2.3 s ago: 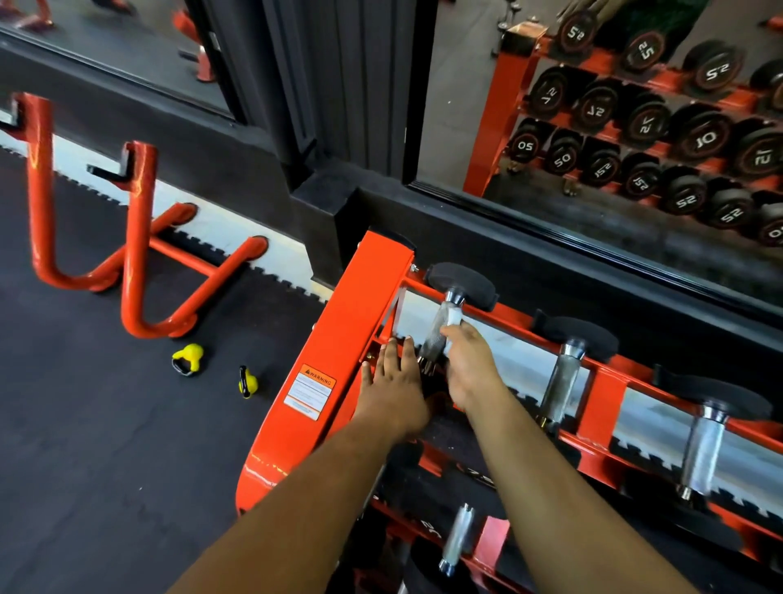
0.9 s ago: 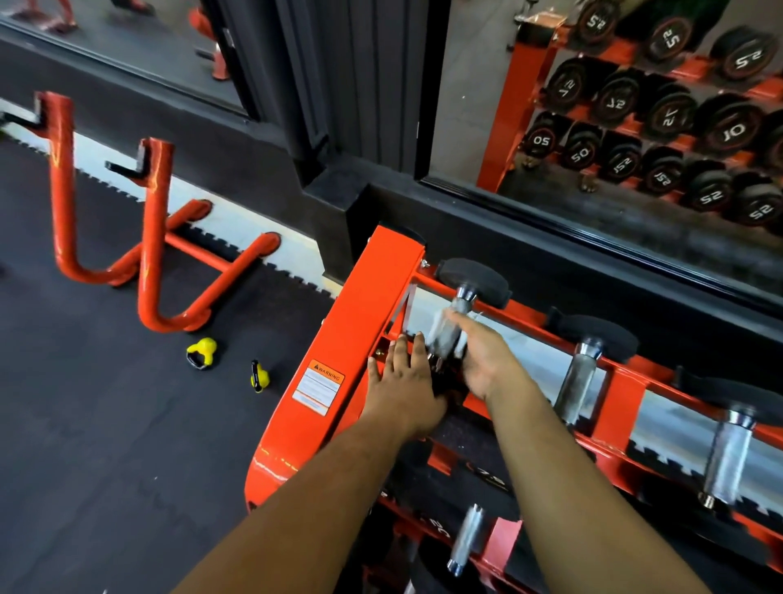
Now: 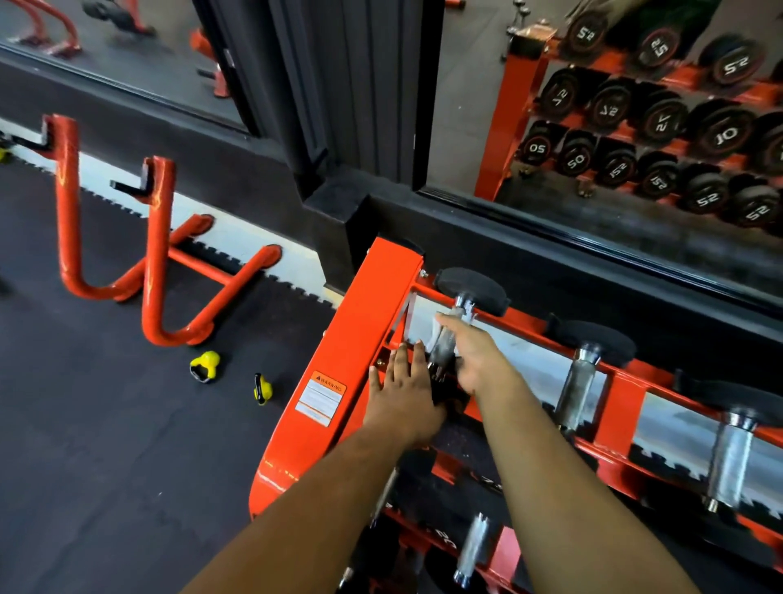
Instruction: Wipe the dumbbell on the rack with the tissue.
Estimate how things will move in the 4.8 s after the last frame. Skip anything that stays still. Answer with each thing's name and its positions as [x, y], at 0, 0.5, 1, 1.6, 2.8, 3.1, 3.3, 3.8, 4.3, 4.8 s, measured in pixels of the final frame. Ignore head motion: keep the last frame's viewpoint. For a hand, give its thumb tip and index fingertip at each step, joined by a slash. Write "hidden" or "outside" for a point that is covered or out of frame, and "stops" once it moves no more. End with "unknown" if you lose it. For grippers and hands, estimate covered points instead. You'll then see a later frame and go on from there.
white tissue: [440, 331] [445, 340] [467, 318] [446, 335] [460, 347] [455, 368] [480, 363] [564, 392] [572, 375] [585, 386]
left hand: [450, 394]/[415, 336] [451, 395]/[415, 336] [451, 395]/[412, 335] [455, 395]/[412, 333] [456, 393]/[413, 333] [456, 393]/[413, 334] [459, 396]/[411, 335] [612, 475]/[536, 404] [591, 466]/[528, 400] [587, 463]/[531, 400]
right hand: [429, 314]/[429, 327] [439, 329]/[432, 336] [468, 333]/[461, 317] [454, 384]/[424, 365] [450, 329]/[444, 324] [440, 358]/[436, 352] [487, 364]/[489, 351] [591, 440]/[551, 409] [590, 417]/[563, 381] [585, 420]/[573, 384]

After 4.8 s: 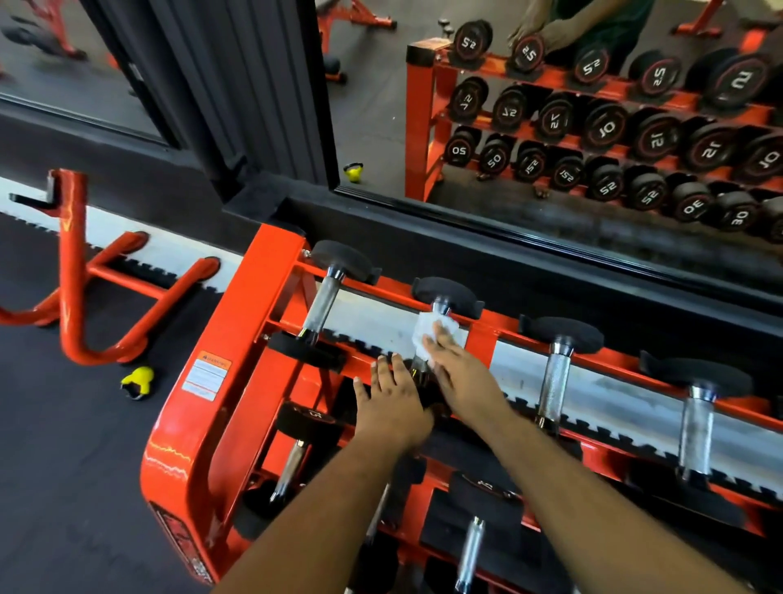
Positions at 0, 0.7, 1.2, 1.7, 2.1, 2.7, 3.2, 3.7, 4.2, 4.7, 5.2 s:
white tissue: [433, 332] [450, 320] [441, 349] [435, 340] [424, 333] [435, 367] [449, 345] [433, 316] [435, 329] [442, 346] [422, 323]
right hand: [434, 361]/[424, 332] [437, 329]/[434, 312] [416, 350]/[414, 347] [424, 309]/[428, 318] [418, 313]/[416, 322] [414, 345]/[410, 354] [421, 353]/[415, 352] [451, 349]/[423, 327] [456, 366]/[420, 338] [436, 359]/[438, 329] [418, 310]/[418, 319]

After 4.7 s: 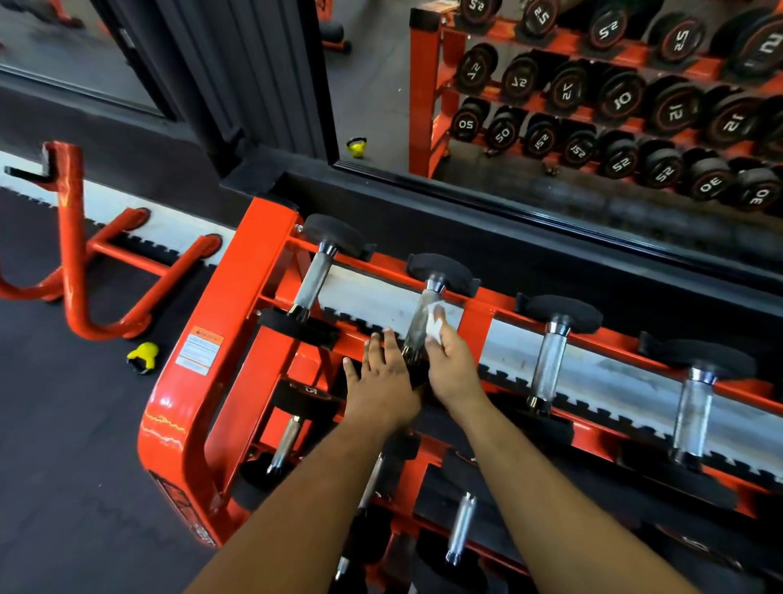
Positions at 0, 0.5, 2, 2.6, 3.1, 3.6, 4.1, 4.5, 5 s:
white tissue: [434, 323] [415, 301] [550, 487] [539, 517] [640, 563] [607, 525] [584, 380] [539, 377] [556, 352]
left hand: [426, 378]/[382, 326] [431, 376]/[383, 325] [522, 486]/[526, 469] [509, 502]/[493, 466] [593, 521]/[606, 486] [584, 496]/[572, 447] [579, 443]/[515, 390] [573, 429]/[507, 373] [572, 430]/[507, 371]
right hand: [427, 337]/[430, 307] [410, 287]/[411, 296] [555, 491]/[544, 459] [597, 542]/[552, 528] [668, 564]/[638, 483] [612, 516]/[590, 479] [598, 388]/[584, 366] [565, 419]/[526, 388] [592, 380]/[545, 346]

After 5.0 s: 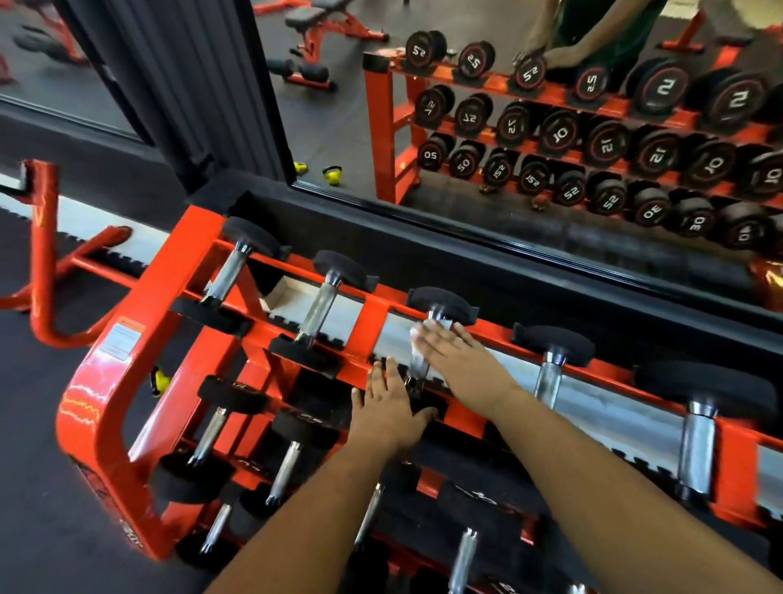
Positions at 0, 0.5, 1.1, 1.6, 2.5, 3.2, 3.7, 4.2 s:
white tissue: [422, 334] [421, 337] [439, 340] [444, 324] [436, 348] [431, 363] [442, 341] [432, 317]
right hand: [450, 358]/[416, 330] [428, 371]/[406, 339] [429, 349]/[430, 327] [429, 327]/[429, 321] [419, 315]/[416, 326] [418, 339]/[412, 347] [432, 329]/[428, 332] [442, 338]/[434, 318]

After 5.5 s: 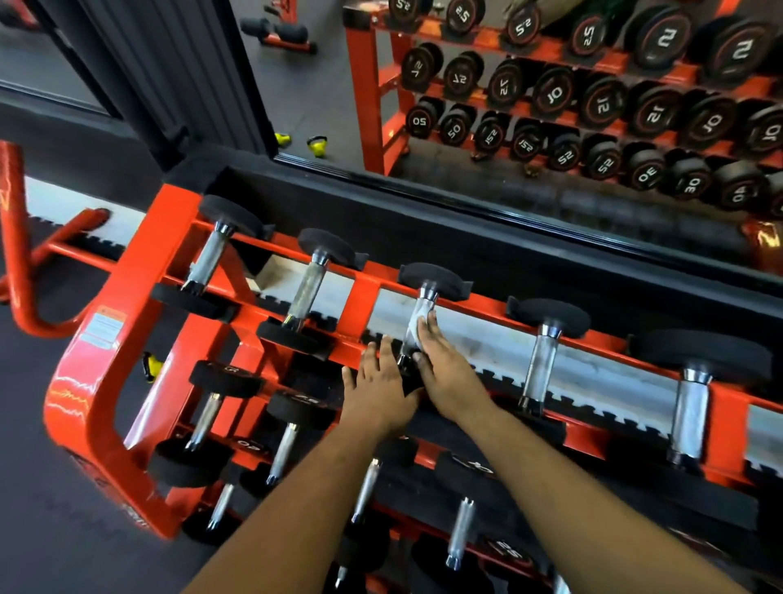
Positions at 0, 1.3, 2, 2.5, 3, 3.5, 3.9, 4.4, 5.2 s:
white tissue: [418, 326] [430, 294] [420, 352] [548, 367] [538, 362] [537, 376] [540, 376] [543, 353] [562, 344]
left hand: [421, 382]/[380, 332] [427, 380]/[380, 332] [429, 383]/[379, 335] [549, 429]/[483, 373] [565, 428]/[501, 369] [562, 433]/[504, 371] [559, 430]/[507, 367] stops
right hand: [418, 352]/[420, 312] [434, 324]/[425, 289] [444, 373]/[410, 352] [578, 392]/[540, 357] [560, 396]/[527, 357] [553, 421]/[516, 390] [555, 418]/[518, 393] [555, 396]/[536, 345] [552, 353]/[538, 346]

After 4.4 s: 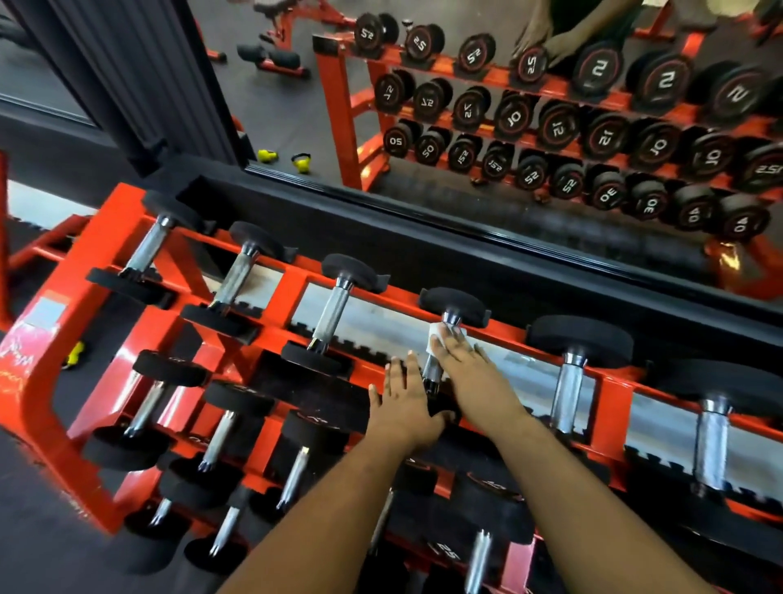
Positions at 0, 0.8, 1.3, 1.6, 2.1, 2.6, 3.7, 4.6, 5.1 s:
white tissue: [439, 337] [457, 329] [458, 321] [455, 330] [450, 345] hidden [426, 349] [431, 342] [435, 357]
right hand: [449, 378]/[431, 329] [447, 337]/[437, 331] [433, 314]/[437, 322] [431, 298]/[429, 318] [429, 309]/[437, 325] [428, 304]/[430, 323] [424, 340]/[417, 347] [450, 374]/[424, 348] [456, 387]/[421, 365]

